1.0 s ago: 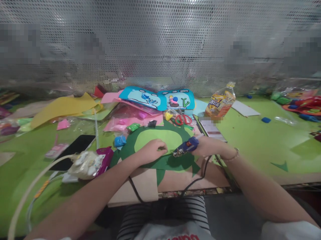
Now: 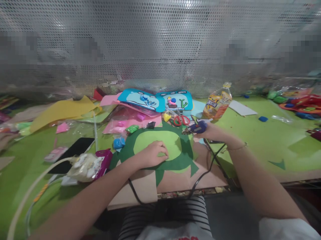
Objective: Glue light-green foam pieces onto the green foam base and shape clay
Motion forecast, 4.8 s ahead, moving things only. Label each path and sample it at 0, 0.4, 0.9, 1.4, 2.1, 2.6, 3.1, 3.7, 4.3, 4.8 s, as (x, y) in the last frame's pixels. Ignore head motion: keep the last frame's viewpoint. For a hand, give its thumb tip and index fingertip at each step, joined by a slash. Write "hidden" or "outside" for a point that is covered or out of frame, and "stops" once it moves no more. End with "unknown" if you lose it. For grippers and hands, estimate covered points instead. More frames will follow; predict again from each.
blue hot glue gun: (197, 127) (194, 123) (193, 124) (192, 126) (194, 124) (194, 127) (188, 138) (180, 151) (176, 154) (182, 143)
dark green foam base: (158, 147) (157, 148) (158, 148) (164, 153) (158, 144) stops
light green rounded foam piece: (157, 145) (157, 145) (158, 145) (164, 149) (158, 141) (161, 141) (163, 138) (163, 139) (162, 138) (158, 140)
left hand: (168, 156)/(169, 158) (179, 169)/(182, 148) (171, 168)/(172, 147) (169, 170)/(173, 152) (155, 156)/(165, 147) (147, 145)/(149, 147) (154, 138)/(156, 138) (154, 139)/(156, 139) (152, 138)/(155, 139) (153, 150)/(151, 151)
right hand: (194, 134)/(197, 132) (190, 131)/(195, 131) (189, 132)/(194, 132) (189, 133)/(193, 134) (188, 132)/(192, 133) (187, 135)/(188, 135) unknown

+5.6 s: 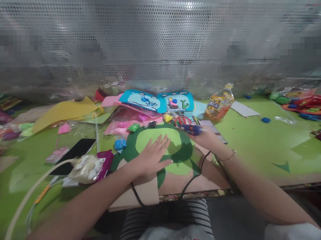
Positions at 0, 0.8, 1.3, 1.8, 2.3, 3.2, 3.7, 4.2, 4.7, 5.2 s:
blue hot glue gun: (191, 129) (196, 124) (193, 126) (192, 126) (193, 129) (193, 127) (194, 125) (198, 122) (202, 120) (194, 123)
dark green foam base: (159, 145) (159, 145) (153, 149) (153, 149) (153, 149) (152, 149) (156, 151) stops
light green rounded foam piece: (159, 141) (158, 142) (152, 146) (152, 146) (152, 146) (152, 145) (156, 147) (155, 148) (157, 149) (160, 146)
left hand: (173, 165)/(171, 144) (168, 158)/(163, 141) (174, 161)/(162, 150) (175, 156)/(171, 152) (176, 158)/(179, 146) (183, 157)/(177, 143) (181, 193)/(185, 158) (174, 155)/(172, 160) (171, 137)/(169, 139) (177, 161)/(171, 153)
right hand: (187, 135)/(189, 135) (189, 130)/(192, 130) (189, 132)/(191, 132) (188, 133)/(189, 133) (192, 137)/(194, 136) (190, 136)/(195, 136) (191, 132)/(197, 133) (191, 129)/(197, 132) (192, 123)/(191, 124) (189, 132)/(189, 128)

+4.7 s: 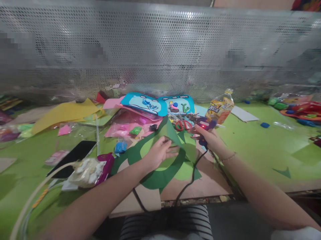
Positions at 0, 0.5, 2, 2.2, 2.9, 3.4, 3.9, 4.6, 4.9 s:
blue hot glue gun: (204, 124) (195, 126) (204, 127) (197, 141) (187, 149) (191, 144) (195, 133) (194, 131) (194, 130)
dark green foam base: (159, 155) (159, 156) (166, 153) (166, 152) (166, 152) (166, 152) (165, 150) (162, 163) (162, 163)
light green rounded foam piece: (159, 152) (161, 149) (164, 140) (164, 140) (163, 140) (163, 140) (163, 143) (161, 156) (161, 156)
left hand: (173, 140)/(171, 143) (178, 165)/(172, 156) (164, 152)/(166, 154) (164, 149)/(163, 151) (163, 149)/(165, 145) (163, 150)/(164, 147) (164, 159)/(168, 157) (178, 167)/(176, 148) (180, 173)/(179, 151)
right hand: (194, 127)/(193, 127) (190, 135)/(190, 131) (194, 133)/(195, 138) (193, 152)/(193, 150) (186, 156)/(190, 157) (189, 150)/(193, 151) (190, 139)/(193, 141) (188, 137)/(191, 139) (188, 137)/(191, 140)

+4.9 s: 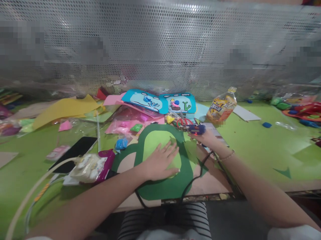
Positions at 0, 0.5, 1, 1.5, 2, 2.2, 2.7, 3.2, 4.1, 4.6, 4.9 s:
blue hot glue gun: (196, 129) (195, 131) (193, 133) (194, 141) (190, 142) (190, 144) (190, 147) (190, 141) (189, 138) (193, 146) (203, 128)
dark green foam base: (162, 160) (162, 160) (162, 154) stops
light green rounded foam piece: (162, 153) (162, 153) (160, 145) (159, 142) (157, 142) (157, 142) (158, 142) (157, 144) (157, 144) (157, 144) (159, 147)
left hand: (181, 171)/(180, 149) (179, 185)/(181, 152) (175, 164)/(177, 159) (166, 144)/(166, 148) (165, 144)/(165, 147) (165, 144)/(165, 148) (165, 146)/(165, 149) (169, 152)/(165, 154) (165, 149)/(159, 150) (169, 147)/(164, 154) (174, 152)/(174, 151)
right hand: (189, 135)/(192, 138) (187, 137)/(188, 137) (186, 138)/(185, 134) (192, 150)/(191, 148) (188, 149)/(189, 149) (188, 150)/(192, 151) (190, 156)/(189, 155) (188, 149)/(186, 147) (188, 145)/(185, 144) (195, 157)/(195, 156) (194, 137)/(197, 142)

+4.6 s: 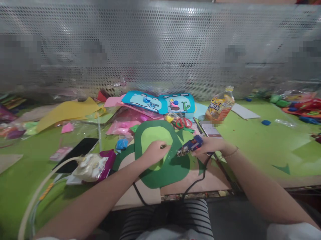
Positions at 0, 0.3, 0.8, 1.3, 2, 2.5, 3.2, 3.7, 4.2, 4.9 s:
blue hot glue gun: (192, 145) (201, 127) (197, 126) (196, 126) (196, 128) (193, 139) (192, 143) (189, 147) (189, 149) (189, 151)
dark green foam base: (160, 153) (161, 153) (161, 153) (161, 153) (160, 149) (162, 148) stops
light green rounded foam piece: (156, 143) (159, 146) (159, 147) (159, 147) (157, 142) (159, 139) stops
left hand: (168, 147)/(163, 154) (173, 151)/(173, 150) (177, 160)/(177, 144) (178, 166)/(174, 146) (173, 163)/(171, 154) (159, 154)/(165, 150) (163, 150)/(166, 146) stops
right hand: (194, 156)/(194, 155) (192, 136)/(195, 141) (189, 135)/(191, 140) (188, 135)/(191, 140) (188, 135)/(191, 140) (191, 149)/(193, 149) (191, 152)/(192, 151) (188, 153)/(192, 153) unknown

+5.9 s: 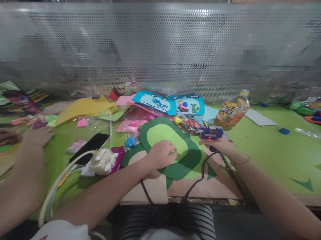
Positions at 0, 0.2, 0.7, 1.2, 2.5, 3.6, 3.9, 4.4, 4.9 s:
blue hot glue gun: (211, 132) (209, 133) (208, 135) (207, 134) (210, 136) (193, 156) (195, 155) (198, 152) (198, 152)
left hand: (175, 153)/(176, 152) (184, 167)/(185, 149) (186, 164)/(185, 144) (180, 162)/(177, 149) (174, 154)/(176, 155) (172, 149)/(177, 149) (172, 149)/(177, 150) stops
right hand: (198, 141)/(203, 143) (197, 142)/(202, 143) (196, 142)/(200, 143) (196, 142)/(200, 143) (198, 144)/(201, 143) (197, 160)/(199, 159) (200, 160)/(201, 159) stops

